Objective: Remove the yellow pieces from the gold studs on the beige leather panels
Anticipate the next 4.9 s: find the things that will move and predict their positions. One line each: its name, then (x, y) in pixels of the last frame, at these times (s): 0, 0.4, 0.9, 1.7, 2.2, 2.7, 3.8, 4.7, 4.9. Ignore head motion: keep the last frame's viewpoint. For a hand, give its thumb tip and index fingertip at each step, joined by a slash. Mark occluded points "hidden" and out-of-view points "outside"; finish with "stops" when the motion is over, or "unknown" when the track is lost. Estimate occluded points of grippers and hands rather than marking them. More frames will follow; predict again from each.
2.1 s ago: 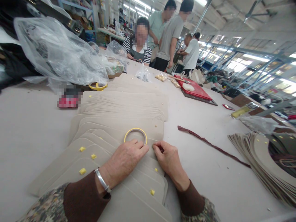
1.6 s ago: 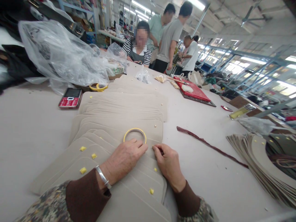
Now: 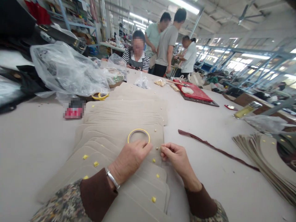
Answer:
beige leather panel: (124, 139) (124, 139) (124, 139) (121, 147) hidden hidden hidden hidden hidden
left hand: (147, 150)/(148, 153) (146, 153)/(147, 154) (146, 152)/(146, 153) (141, 148)/(146, 147) (145, 151)/(150, 144) (145, 150)/(147, 155) (142, 153)/(143, 155) (144, 151)/(150, 140) (144, 152)/(149, 146)
right hand: (160, 147)/(160, 150) (158, 149)/(155, 152) (160, 150)/(159, 153) (155, 159)/(156, 163) (152, 149)/(147, 152) (156, 143)/(156, 146) (157, 149)/(155, 151) (153, 149)/(149, 146) (152, 150)/(145, 152)

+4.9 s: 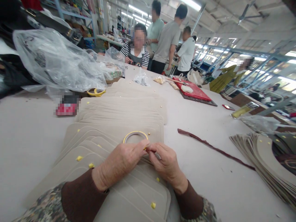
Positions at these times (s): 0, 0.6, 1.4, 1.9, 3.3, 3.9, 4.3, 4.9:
left hand: (143, 153)/(149, 146) (144, 153)/(146, 158) (141, 153)/(141, 157) (141, 153)/(141, 156) (144, 152)/(149, 144) (144, 148)/(145, 153) (141, 151)/(143, 154) (139, 151)/(142, 153)
right hand: (152, 151)/(145, 153) (152, 146)/(152, 149) (152, 155)/(151, 160) (152, 154)/(151, 149) (153, 151)/(149, 147) (152, 149)/(148, 150) (154, 142)/(154, 144) (153, 144)/(154, 140)

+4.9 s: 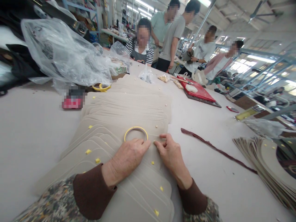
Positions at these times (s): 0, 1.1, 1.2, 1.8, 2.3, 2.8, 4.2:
yellow tape roll: (136, 136) (137, 137) (137, 137) (137, 137) (137, 137) (138, 137) (129, 128)
left hand: (144, 148)/(146, 150) (146, 149)/(145, 152) (146, 150)/(145, 152) (146, 149)/(145, 152) (146, 149)/(146, 151) (147, 149)/(146, 151) (136, 139)/(137, 141)
right hand: (157, 142)/(158, 138) (160, 164)/(153, 166) (160, 165)/(151, 167) (153, 163)/(151, 167) (158, 146)/(154, 145) (163, 150)/(160, 143) (168, 143)/(162, 136)

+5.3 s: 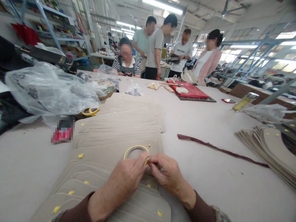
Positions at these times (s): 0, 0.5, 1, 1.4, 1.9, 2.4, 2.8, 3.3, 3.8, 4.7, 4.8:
yellow tape roll: (137, 155) (136, 160) (126, 153) (127, 154) (126, 155) (130, 155) (130, 160) (136, 159) (134, 159) (133, 157) (132, 157)
left hand: (145, 166)/(149, 156) (146, 169)/(148, 173) (136, 163)/(138, 165) (136, 164)/(139, 166) (136, 164)/(139, 166) (140, 167)/(143, 166) (142, 169)/(146, 156) (145, 171)/(150, 162) (143, 169)/(145, 174) (143, 172)/(143, 173) (143, 171)/(143, 173)
right hand: (152, 164)/(148, 166) (153, 161)/(154, 166) (154, 167)/(154, 172) (154, 164)/(154, 161) (155, 167)/(155, 169) (150, 171)/(155, 178) (158, 160)/(157, 163) (153, 167)/(148, 171) (151, 161)/(151, 165) (153, 157)/(151, 159) (153, 157)/(151, 157)

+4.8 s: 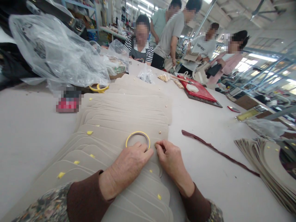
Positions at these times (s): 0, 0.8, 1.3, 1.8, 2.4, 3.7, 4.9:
yellow tape roll: (138, 141) (138, 141) (143, 144) (144, 143) (140, 139) (140, 143) (145, 143)
left hand: (146, 157)/(147, 158) (147, 154)/(148, 157) (151, 155)/(158, 143) (151, 153)/(153, 155) (148, 155)/(148, 156) (147, 156)/(148, 159) (152, 153)/(153, 157)
right hand: (158, 145)/(156, 146) (157, 149)/(155, 152) (161, 154)/(156, 150) (161, 154)/(157, 155) (162, 148)/(161, 150) (160, 157)/(158, 160) (161, 154)/(157, 156)

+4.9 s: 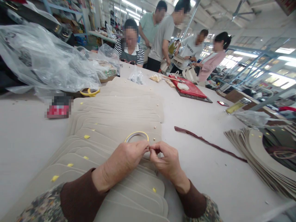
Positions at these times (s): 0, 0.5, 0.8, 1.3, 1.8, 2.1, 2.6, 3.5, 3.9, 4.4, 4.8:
yellow tape roll: (137, 141) (131, 136) (130, 138) (130, 138) (129, 137) (132, 135) (136, 140) (130, 135) stops
beige leather panel: (120, 136) (120, 136) (120, 136) (120, 136) (115, 138) (116, 143) hidden hidden hidden hidden hidden
left hand: (144, 150)/(145, 153) (138, 149)/(140, 152) (138, 152)/(139, 153) (137, 151)/(138, 152) (137, 150)/(139, 151) (139, 147)/(142, 148) (145, 152)/(149, 146) (137, 147)/(139, 149) (138, 149)/(139, 150) (136, 147)/(139, 150) (137, 146)/(138, 149)
right hand: (153, 150)/(149, 152) (156, 141)/(157, 144) (154, 145)/(154, 148) (156, 146)/(157, 146) (154, 146)/(152, 147) (152, 157)/(149, 161) (151, 150)/(146, 151) (156, 145)/(157, 149) (156, 148)/(154, 149) (156, 148)/(154, 151) (157, 153)/(152, 152)

